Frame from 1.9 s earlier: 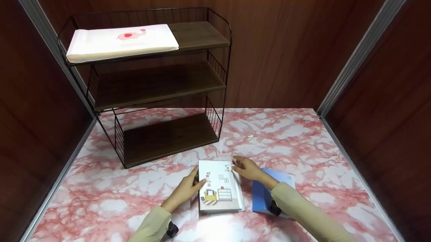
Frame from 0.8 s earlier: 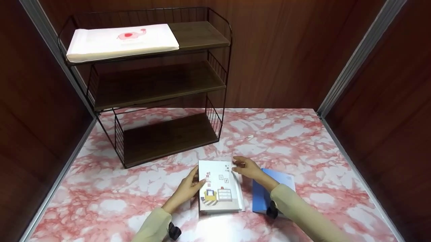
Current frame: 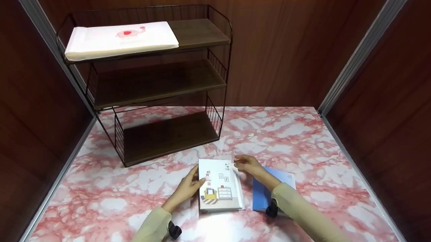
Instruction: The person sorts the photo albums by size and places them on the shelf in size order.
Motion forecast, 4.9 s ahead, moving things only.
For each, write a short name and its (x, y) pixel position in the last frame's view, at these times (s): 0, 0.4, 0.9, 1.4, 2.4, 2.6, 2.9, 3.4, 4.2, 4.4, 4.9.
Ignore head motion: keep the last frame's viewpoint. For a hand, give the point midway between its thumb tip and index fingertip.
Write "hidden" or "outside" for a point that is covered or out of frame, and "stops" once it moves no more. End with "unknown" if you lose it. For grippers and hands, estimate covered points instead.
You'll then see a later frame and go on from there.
left hand: (205, 169) (204, 170) (204, 170) (205, 170) (206, 172) (205, 172) (205, 172) (207, 177) (207, 181) (207, 183) (206, 186)
right hand: (238, 159) (239, 158) (238, 159) (238, 160) (236, 165) (235, 165) (234, 164) (234, 166) (233, 172) (232, 172) (232, 178)

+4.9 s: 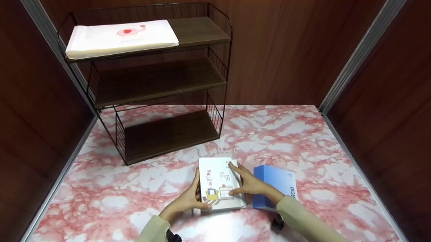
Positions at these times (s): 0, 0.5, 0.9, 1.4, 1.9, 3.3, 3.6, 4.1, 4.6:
stack of white illustrated photo albums: (221, 184) (222, 184) (221, 184) (221, 183) (220, 179) (213, 166) (210, 163) (206, 160) (200, 157)
left hand: (207, 184) (207, 187) (207, 186) (206, 186) (205, 184) (201, 174) (198, 172) (194, 170) (189, 169)
right hand: (233, 176) (234, 179) (233, 177) (233, 175) (232, 169) (224, 154) (223, 151) (219, 149) (213, 145)

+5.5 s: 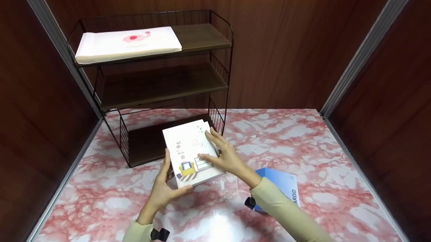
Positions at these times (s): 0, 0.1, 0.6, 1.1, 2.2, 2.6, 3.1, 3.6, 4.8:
stack of white illustrated photo albums: (193, 153) (192, 152) (187, 151) (182, 149) (172, 145) (166, 141) (160, 139) (156, 136) (147, 127)
left hand: (183, 166) (182, 166) (176, 165) (172, 164) (162, 161) (156, 159) (149, 158) (145, 156) (136, 147)
right hand: (207, 142) (206, 141) (202, 140) (199, 140) (189, 134) (184, 131) (180, 128) (176, 126) (168, 116)

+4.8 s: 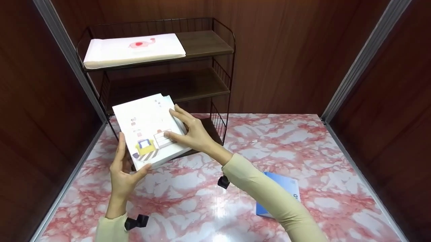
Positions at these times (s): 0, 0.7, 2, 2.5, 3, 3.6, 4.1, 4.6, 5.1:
stack of white illustrated photo albums: (151, 130) (145, 127) (139, 120) (138, 121) (138, 121) (138, 121) (138, 120) stops
left hand: (140, 150) (134, 143) (128, 135) (128, 133) (132, 133) (131, 133) (129, 132) (128, 131) (127, 128)

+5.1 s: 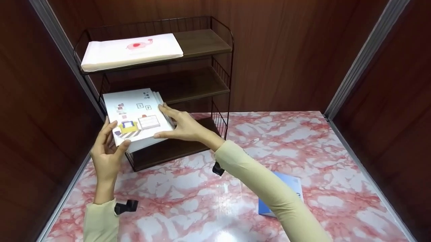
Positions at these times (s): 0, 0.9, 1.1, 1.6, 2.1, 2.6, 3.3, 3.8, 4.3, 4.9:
stack of white illustrated photo albums: (137, 119) (136, 116) (135, 116) (134, 115) (134, 113) (134, 112) (133, 111) (133, 110) stops
left hand: (127, 130) (124, 125) (123, 124) (122, 122) (120, 119) (120, 116) (119, 114) (118, 113) (119, 112) (117, 110)
right hand: (161, 118) (159, 116) (159, 116) (158, 114) (157, 112) (156, 111) (156, 109) (156, 109) (157, 108) (158, 106)

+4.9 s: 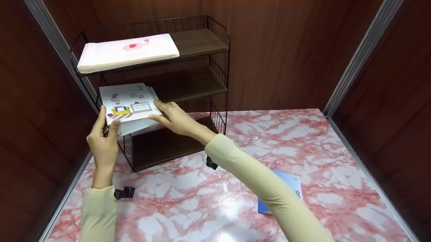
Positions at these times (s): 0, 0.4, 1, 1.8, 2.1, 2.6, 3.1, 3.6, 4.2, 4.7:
stack of white illustrated photo albums: (131, 108) (130, 107) (130, 106) (128, 104) (128, 103) (128, 102) (129, 100) (129, 100) stops
left hand: (114, 110) (114, 108) (114, 109) (113, 107) (112, 107) (112, 106) (112, 104) stops

